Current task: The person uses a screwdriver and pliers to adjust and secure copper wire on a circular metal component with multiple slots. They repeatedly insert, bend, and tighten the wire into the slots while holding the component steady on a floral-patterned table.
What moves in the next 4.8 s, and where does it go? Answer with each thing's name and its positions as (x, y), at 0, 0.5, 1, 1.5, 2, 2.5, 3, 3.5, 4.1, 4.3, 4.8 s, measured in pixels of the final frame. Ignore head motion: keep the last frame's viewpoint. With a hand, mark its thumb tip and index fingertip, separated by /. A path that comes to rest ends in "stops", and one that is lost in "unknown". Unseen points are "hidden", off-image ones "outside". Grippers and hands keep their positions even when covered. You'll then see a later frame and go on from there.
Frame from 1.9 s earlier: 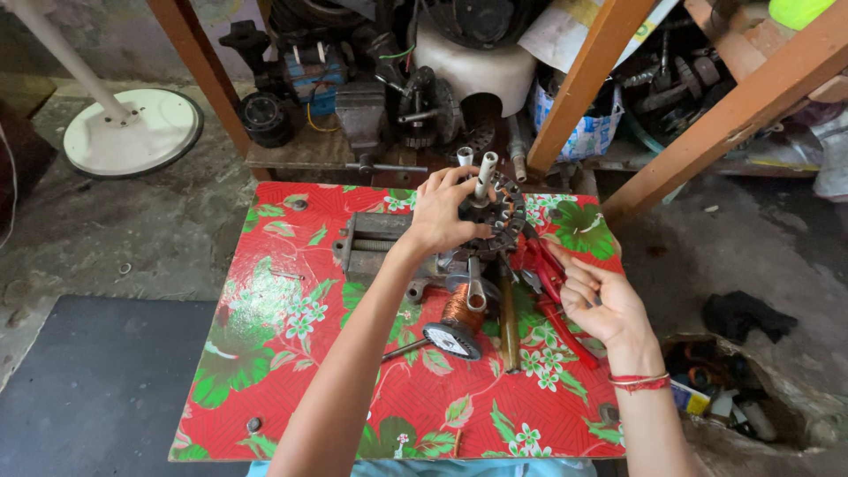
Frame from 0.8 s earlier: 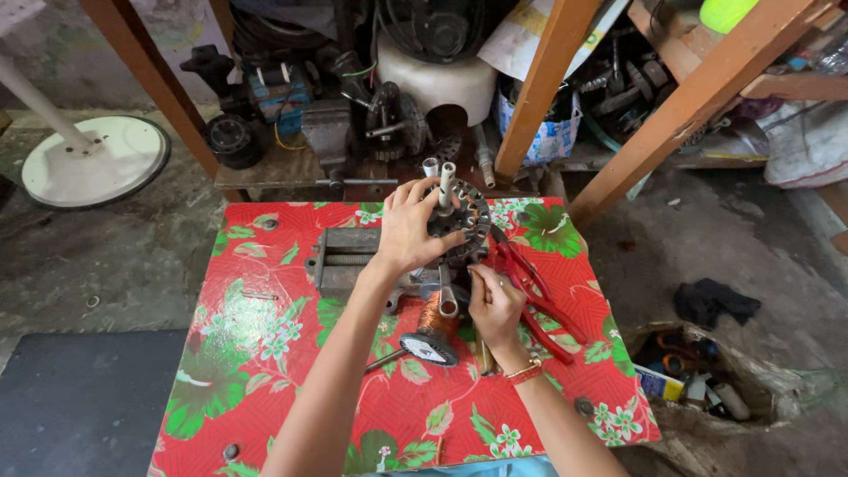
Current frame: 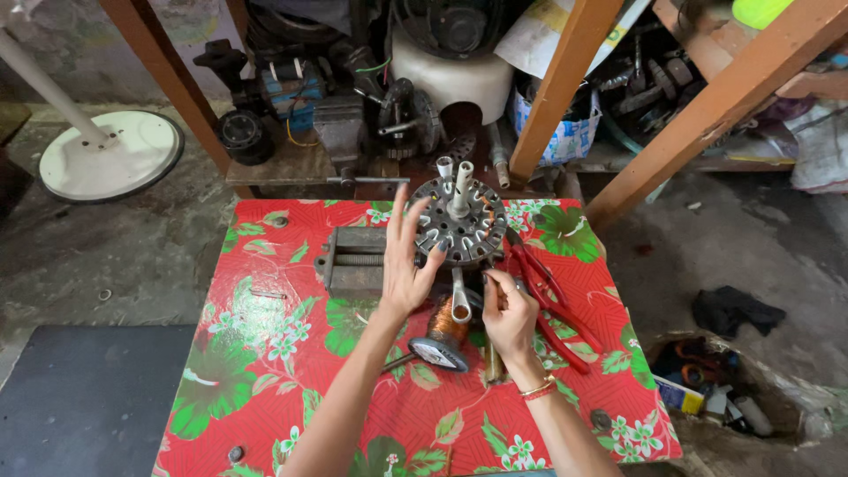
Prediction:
thin copper wire strand: (486, 270) (487, 274) (487, 278) (503, 262) (508, 248) (503, 241) (500, 232) (477, 243) (479, 259) (483, 265) (506, 263)
left hand: (445, 245)/(422, 195) (441, 248)/(426, 217) (438, 253)/(432, 230) (439, 252)/(434, 226) stops
right hand: (488, 281)/(487, 272) (493, 287)/(492, 278) (492, 289)/(491, 279) (502, 270)/(502, 268) (513, 254)/(510, 253) (509, 244)/(510, 239) (506, 237)/(505, 232) (481, 244)/(486, 244) (486, 281)/(484, 248) (483, 276)/(488, 245) (511, 270)/(514, 267)

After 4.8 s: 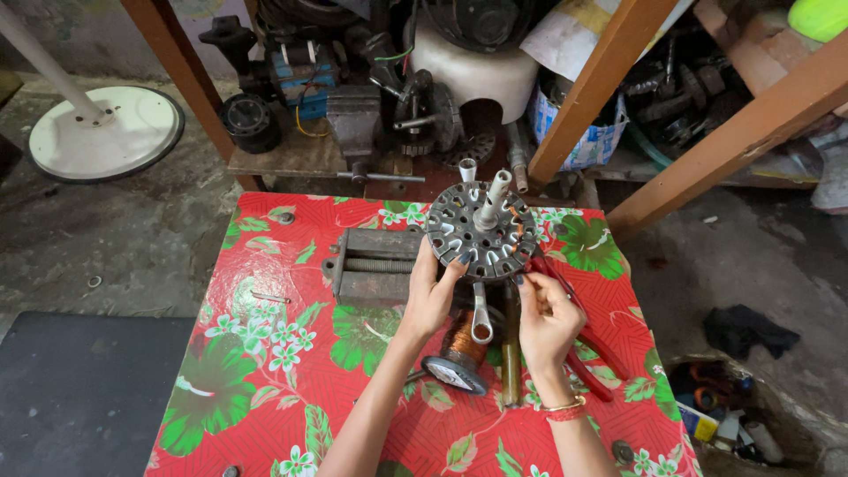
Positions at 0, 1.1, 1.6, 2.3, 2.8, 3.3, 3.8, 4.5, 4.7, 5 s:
thin copper wire strand: (519, 273) (528, 263) (516, 259) (502, 272) (497, 273) (497, 274) (499, 273) (500, 283) (501, 283) (511, 277)
left hand: (459, 260)/(454, 233) (459, 260)/(454, 233) (461, 262)/(455, 232) (463, 260)/(458, 233) (463, 259)/(456, 232) (462, 259)/(457, 233) (463, 260)/(457, 233) (492, 277)/(454, 231) stops
right hand: (525, 280)/(528, 277) (542, 268)/(532, 266) (523, 269)/(510, 250) (505, 285)/(501, 259) (501, 286)/(498, 259) (499, 287)/(495, 259) (499, 288)/(503, 260) (497, 290)/(524, 274) (503, 289)/(507, 286) (514, 281)/(514, 275)

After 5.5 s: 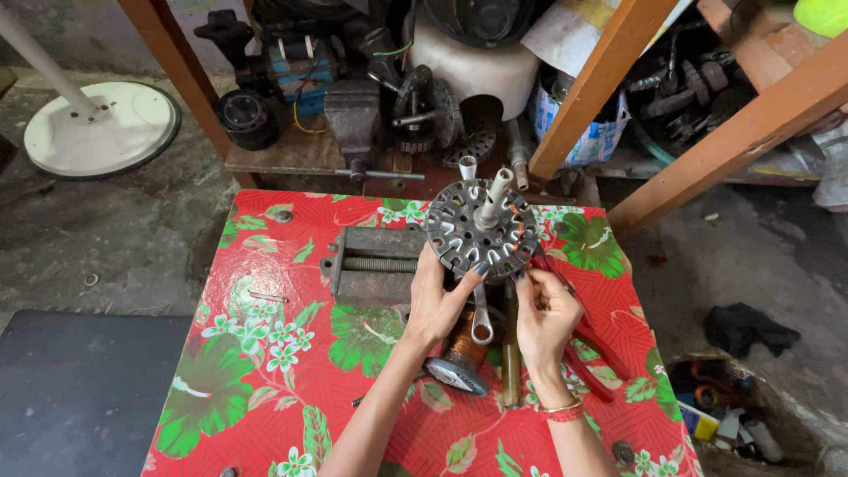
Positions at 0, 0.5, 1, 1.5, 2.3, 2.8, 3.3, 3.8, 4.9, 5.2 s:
right hand: (521, 276)/(520, 276) (515, 279)/(516, 277) (546, 270)/(536, 274) (543, 279)/(527, 268) (554, 288)/(524, 263) (507, 300)/(514, 263) (529, 295)/(527, 261) (548, 278)/(534, 265) (549, 274)/(533, 271) (552, 282)/(517, 258)

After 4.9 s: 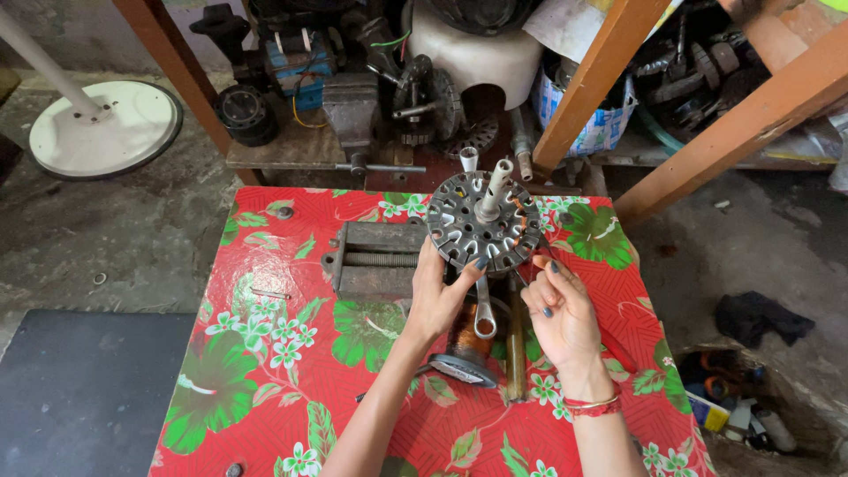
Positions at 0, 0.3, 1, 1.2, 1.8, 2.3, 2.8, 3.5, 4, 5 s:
thin copper wire strand: (535, 258) (528, 260) (493, 291) (492, 288) (526, 272) (538, 263) (534, 265) (527, 280) (546, 287) (547, 261)
left hand: (478, 265)/(458, 230) (478, 265)/(461, 234) (491, 276)/(461, 228) (490, 277)/(461, 228) (492, 280)/(462, 229) (477, 262)/(454, 222) (458, 261)/(455, 234) (440, 248)/(449, 221) stops
right hand: (555, 266)/(539, 263) (557, 273)/(522, 250) (486, 312)/(500, 242) (489, 306)/(499, 245) (534, 280)/(544, 242) (557, 274)/(552, 241) (561, 273)/(553, 243) (543, 283)/(538, 290) (611, 263)/(576, 274) (577, 264)/(566, 244)

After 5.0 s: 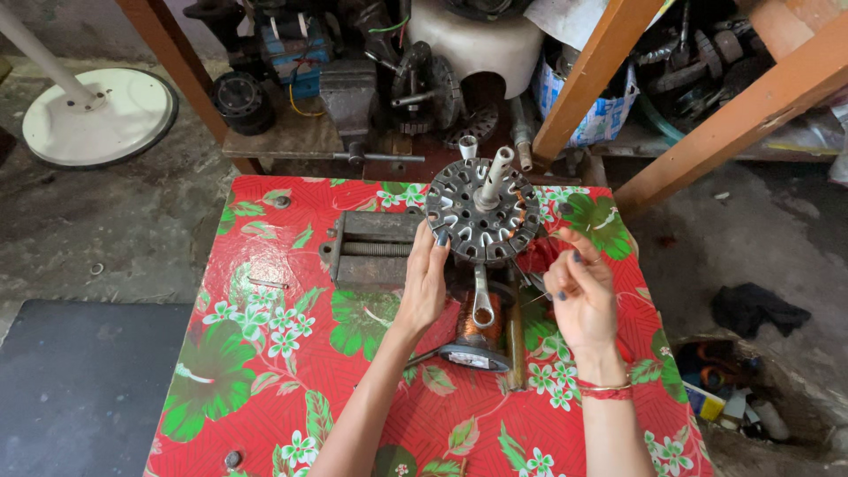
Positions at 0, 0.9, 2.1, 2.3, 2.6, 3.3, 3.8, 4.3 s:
thin copper wire strand: (546, 252) (529, 243) (533, 249) (532, 250) (523, 254) (496, 256) (499, 263) (501, 264)
left hand: (440, 239)/(446, 214) (446, 241)/(450, 213) (450, 239)/(456, 213) (450, 238)/(455, 213) (449, 239)/(456, 213) (466, 247)/(449, 207) (489, 259)/(453, 214) (488, 257)/(450, 213)
right hand: (576, 255)/(564, 235) (540, 255)/(523, 226) (540, 267)/(536, 224) (537, 268)/(536, 224) (524, 269)/(525, 223) (497, 274)/(510, 213) (501, 273)/(509, 234) (502, 269)/(530, 245)

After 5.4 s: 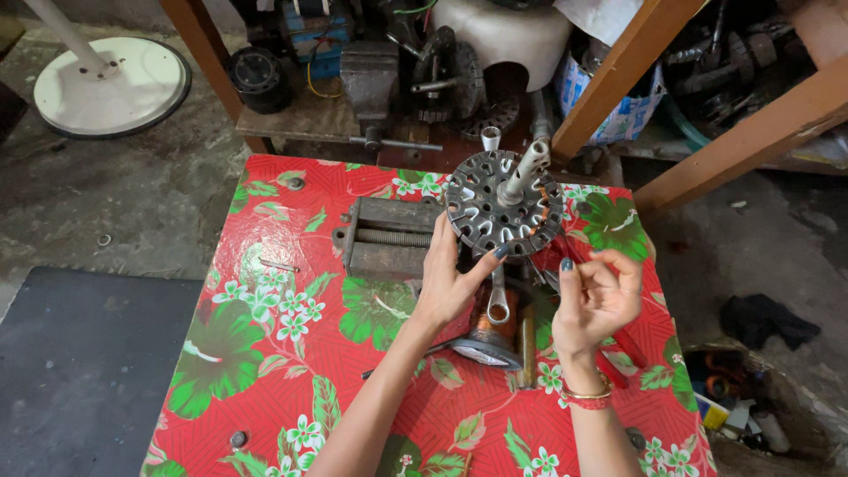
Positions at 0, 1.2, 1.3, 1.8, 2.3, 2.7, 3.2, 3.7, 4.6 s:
yellow-handled screwdriver: hidden hidden hidden (743, 185) (656, 321) (625, 343) (593, 350) (654, 286) (654, 280)
right hand: (569, 264)/(599, 252) (534, 265)/(544, 265) (551, 268)/(549, 261) (626, 241)/(626, 232) (550, 257)/(551, 246) (543, 260)/(546, 247) (534, 262)/(535, 246) (543, 245)/(540, 234) (541, 244)/(536, 241)

